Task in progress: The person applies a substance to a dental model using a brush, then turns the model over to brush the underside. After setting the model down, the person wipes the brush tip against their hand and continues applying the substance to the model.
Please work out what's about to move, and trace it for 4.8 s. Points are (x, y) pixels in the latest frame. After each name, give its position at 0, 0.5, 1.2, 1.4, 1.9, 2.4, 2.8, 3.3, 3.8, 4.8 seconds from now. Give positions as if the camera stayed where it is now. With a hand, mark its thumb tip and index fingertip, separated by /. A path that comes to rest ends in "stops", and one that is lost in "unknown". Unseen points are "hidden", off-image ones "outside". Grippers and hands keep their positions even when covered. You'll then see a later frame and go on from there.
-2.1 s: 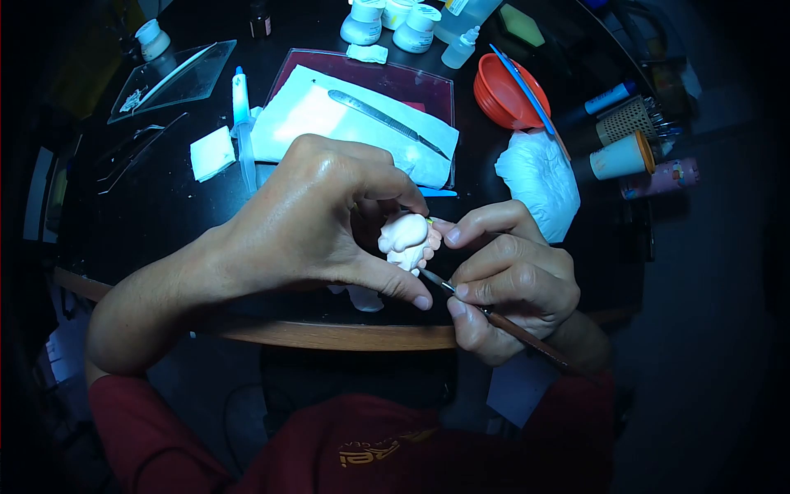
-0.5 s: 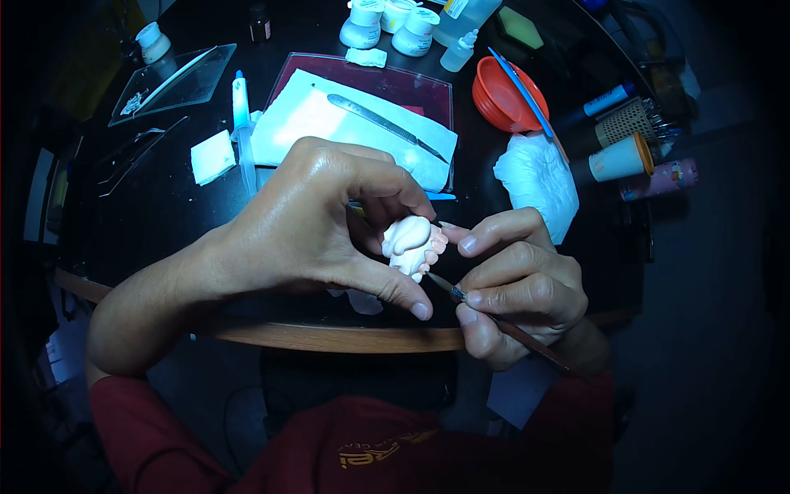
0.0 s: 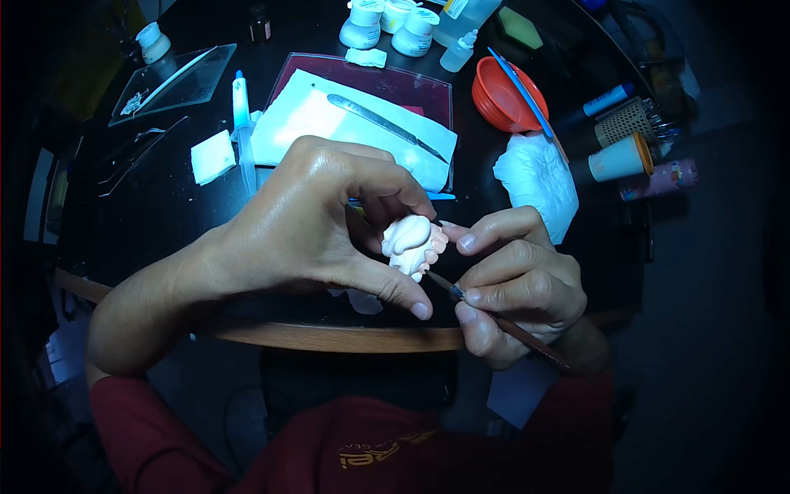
plaster dental model: (413, 246) (414, 246) (414, 248) (414, 247) (418, 227) (417, 218) (448, 230) (426, 241) (408, 186) (426, 205)
brown-handled brush: (500, 321) (501, 319) (506, 324) (508, 325) (531, 285) (528, 271) (540, 288) (533, 292) (522, 283) (552, 293)
left hand: (410, 312)/(420, 220) (410, 314)/(422, 220) (410, 313)/(421, 220) (411, 313)/(423, 220) (421, 285)/(431, 196) (430, 283)/(421, 186) (424, 288)/(460, 193) (420, 304)/(454, 203) (403, 216)/(447, 153) (408, 235)/(457, 179)
right hand: (458, 299)/(471, 296) (460, 298)/(473, 294) (464, 300)/(475, 297) (466, 300)/(477, 299) (498, 261)/(509, 251) (457, 231)/(477, 199) (477, 244)/(502, 220) (474, 249)/(501, 223) (484, 235)/(493, 215) (492, 264)/(505, 261)

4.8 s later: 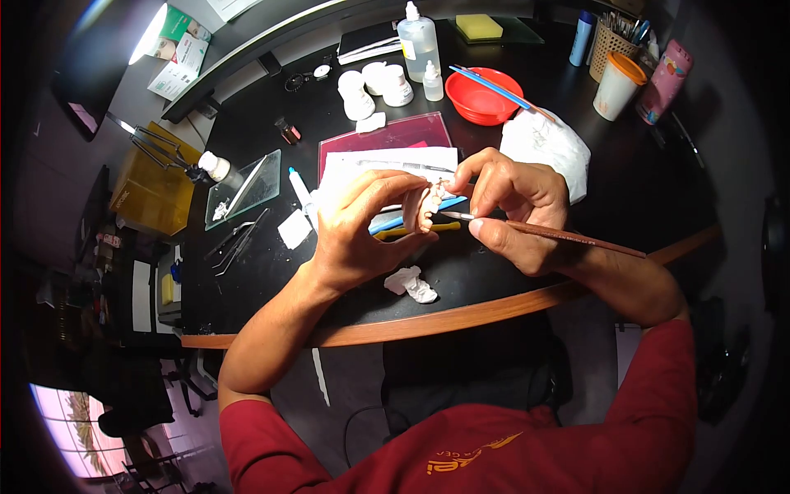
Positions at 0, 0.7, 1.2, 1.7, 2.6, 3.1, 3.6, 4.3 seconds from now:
plaster dental model: (423, 207) (431, 211) (426, 212) (425, 215) (429, 230) stops
brown-handled brush: (541, 231) (541, 242) (542, 241) (541, 242) (537, 249) (540, 244) stops
left hand: (428, 233)/(427, 182) (439, 237)/(422, 199) (439, 242)/(430, 178) (438, 240)/(427, 183) (439, 249)/(435, 195) (429, 254)/(442, 202) (440, 248)/(443, 200) (440, 248)/(443, 203)
right hand: (479, 227)/(483, 221) (483, 224)/(487, 219) (483, 221)/(487, 216) (485, 220)/(488, 216) (484, 225)/(495, 227) (485, 228)/(498, 231) stops

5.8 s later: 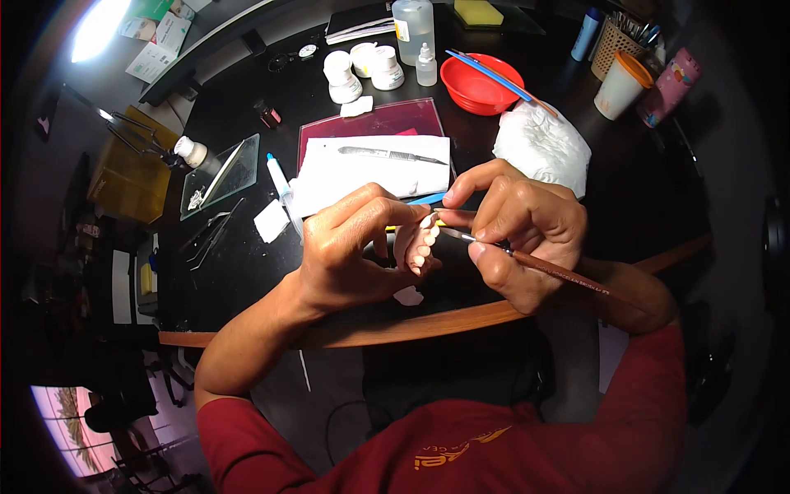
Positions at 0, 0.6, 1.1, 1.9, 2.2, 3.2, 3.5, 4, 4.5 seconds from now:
brown-handled brush: (541, 266) (540, 265) (539, 269) (533, 272) (531, 273) (517, 268) (511, 268) (510, 272) (513, 283)
right hand: (481, 238)/(489, 242) (480, 238)/(489, 243) (479, 240)/(488, 245) (476, 244)/(484, 245) (475, 244)/(483, 248) (471, 244)/(481, 245) (474, 243)/(474, 243) (474, 243)/(471, 244) (473, 254)/(470, 252)

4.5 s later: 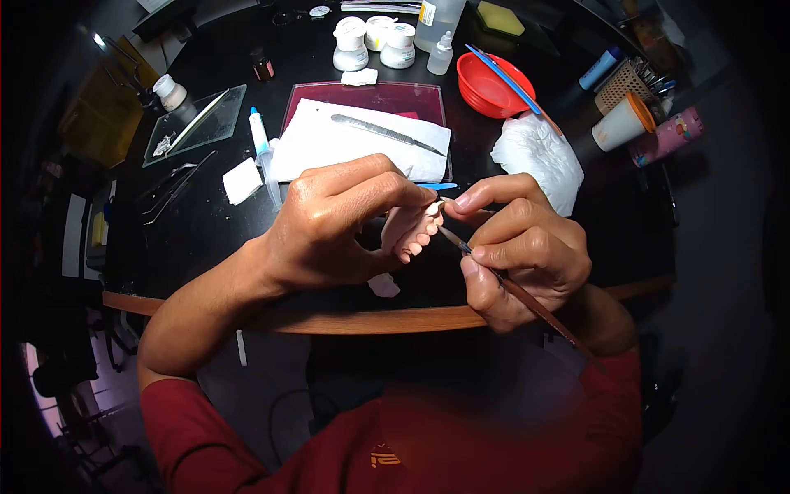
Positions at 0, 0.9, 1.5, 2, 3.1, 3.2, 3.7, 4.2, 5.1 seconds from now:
plaster dental model: (411, 230) (411, 234) (415, 221) (413, 222) (413, 223) (412, 223) (414, 222) (398, 184) (396, 181)
brown-handled brush: (515, 291) (516, 290) (523, 264) (523, 264) (525, 265) (522, 264) (528, 259) (575, 112) (581, 107)
left hand: (406, 239)/(424, 201) (414, 245)/(427, 200) (426, 285)/(445, 200) (426, 284)/(452, 202) (425, 285)/(452, 203) (426, 285)/(451, 203) (422, 289)/(446, 200) (422, 247)/(425, 168) (422, 240)/(423, 160)
right hand: (474, 254)/(479, 252) (474, 253)/(488, 257) (482, 226)/(491, 221) (482, 223)/(489, 220) (478, 226)/(494, 231) (478, 226)/(494, 231) (485, 214)/(503, 214) (545, 91)/(540, 96) (565, 92)/(567, 106)

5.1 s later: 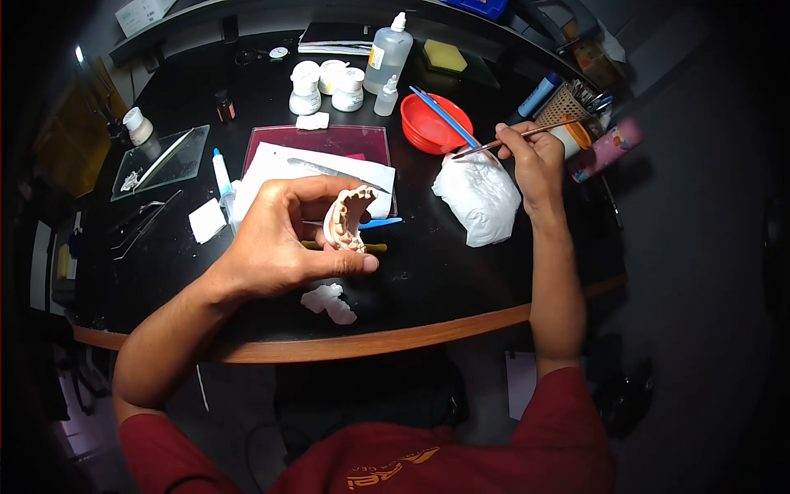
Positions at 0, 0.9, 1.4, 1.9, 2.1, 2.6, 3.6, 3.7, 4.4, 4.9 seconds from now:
plaster dental model: (348, 219) (349, 222) (350, 222) (350, 223) (350, 224) (351, 225) (363, 232) (366, 235) (378, 259) (389, 276)
brown-handled brush: (513, 137) (520, 141) (502, 145) (510, 142) (519, 140) (519, 139) (473, 224) (472, 240) (489, 184) (467, 182)
left hand: (373, 268)/(370, 199) (372, 272)/(370, 201) (373, 277)/(368, 200) (371, 272)/(371, 201) (370, 274)/(370, 202) (372, 275)/(371, 203) (375, 277)/(385, 217) (375, 283)/(386, 219) (384, 311)/(404, 241) (396, 322)/(417, 267)
right hand: (499, 124)/(501, 137) (503, 119)/(512, 149) (484, 122)/(492, 153) (493, 118)/(502, 153) (502, 115)/(510, 151) (503, 114)/(512, 150) (446, 228)/(447, 202) (432, 235)/(439, 212) (469, 198)/(450, 196) (447, 203)/(427, 192)

